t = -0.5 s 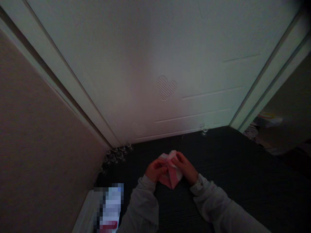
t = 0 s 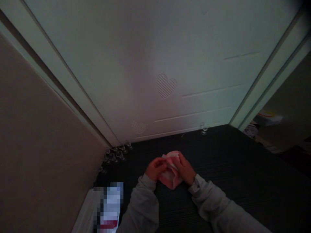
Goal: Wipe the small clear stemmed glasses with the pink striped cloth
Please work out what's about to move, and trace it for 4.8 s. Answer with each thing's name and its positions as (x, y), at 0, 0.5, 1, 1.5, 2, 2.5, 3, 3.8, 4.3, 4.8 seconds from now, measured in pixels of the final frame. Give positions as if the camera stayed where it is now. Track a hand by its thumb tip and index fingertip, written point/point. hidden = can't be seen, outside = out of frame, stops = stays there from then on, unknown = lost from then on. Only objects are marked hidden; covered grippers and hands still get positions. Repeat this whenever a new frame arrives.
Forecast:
pink striped cloth: (171, 172) (172, 171) (172, 171) (171, 171) (173, 171) (172, 172) (174, 169) (170, 176) (170, 175) (170, 178)
left hand: (166, 166)/(165, 161) (168, 168)/(166, 163) (169, 169)/(167, 164) (168, 169)/(165, 166) (169, 169)/(166, 165) (168, 169)/(165, 165) (165, 163)/(165, 160) (160, 161)/(161, 158) stops
right hand: (174, 157)/(170, 156) (171, 158)/(171, 157) (177, 154)/(173, 162) (170, 161)/(171, 160) (175, 155)/(174, 163) (172, 158)/(171, 160) (177, 152)/(170, 155) (167, 168)/(165, 161) (170, 164)/(169, 159) (169, 165)/(169, 166)

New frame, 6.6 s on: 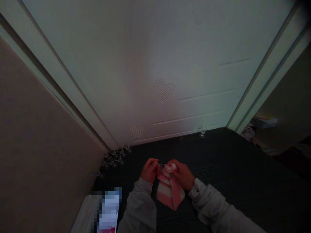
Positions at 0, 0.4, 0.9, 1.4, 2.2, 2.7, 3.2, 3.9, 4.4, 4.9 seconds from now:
left hand: (157, 160)/(157, 161) (158, 161)/(157, 160) (158, 163)/(157, 160) (158, 164)/(156, 161) (157, 169)/(156, 163) (157, 159)/(157, 159) (157, 160)/(159, 160) (159, 163)/(158, 159) (158, 164)/(156, 156) (157, 160)/(158, 159)

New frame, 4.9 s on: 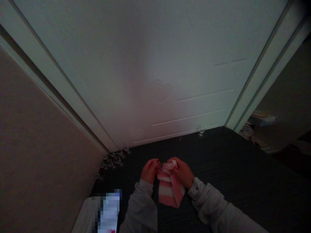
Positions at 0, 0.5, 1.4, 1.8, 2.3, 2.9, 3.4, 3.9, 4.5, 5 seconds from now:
left hand: (156, 161)/(157, 160) (157, 161)/(158, 161) (158, 165)/(157, 162) (158, 167)/(154, 165) (154, 159)/(156, 159) (158, 164)/(156, 161) (155, 160)/(155, 158) (158, 164)/(157, 160) (155, 160)/(157, 161) (157, 163)/(156, 160)

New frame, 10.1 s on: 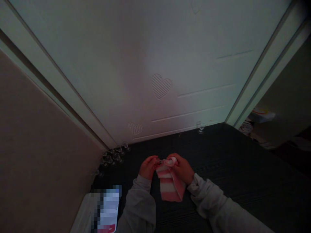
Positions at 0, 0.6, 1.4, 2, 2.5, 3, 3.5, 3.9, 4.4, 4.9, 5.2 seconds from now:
pink striped cloth: (171, 179) (171, 180) (171, 180) (171, 180) (171, 180) (171, 180) (171, 180) (171, 179) (168, 188) (168, 190) (168, 190)
left hand: (156, 159)/(157, 157) (157, 162)/(156, 156) (157, 159)/(156, 157) (156, 160)/(154, 154) (156, 157)/(158, 158) (158, 162)/(157, 158) (159, 163)/(158, 157) (159, 162)/(158, 158) (156, 158)/(157, 160) (156, 157)/(158, 162) (156, 156)/(159, 164)
right hand: (168, 162)/(167, 161) (167, 162)/(167, 161) (168, 162)/(167, 161) (167, 163)/(167, 161) (167, 163)/(166, 161) (169, 164)/(167, 161) (169, 162)/(167, 161) (170, 164)/(168, 154) (168, 167)/(165, 165) (167, 168)/(161, 165) (167, 169)/(162, 167)

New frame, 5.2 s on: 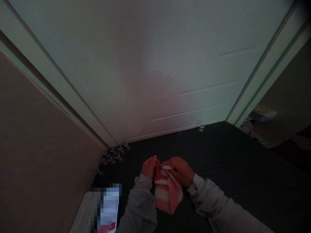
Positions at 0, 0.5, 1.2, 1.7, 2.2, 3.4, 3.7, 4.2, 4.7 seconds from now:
pink striped cloth: (168, 189) (167, 190) (166, 191) (166, 190) (167, 189) (170, 193) (170, 193) (170, 194) (172, 196)

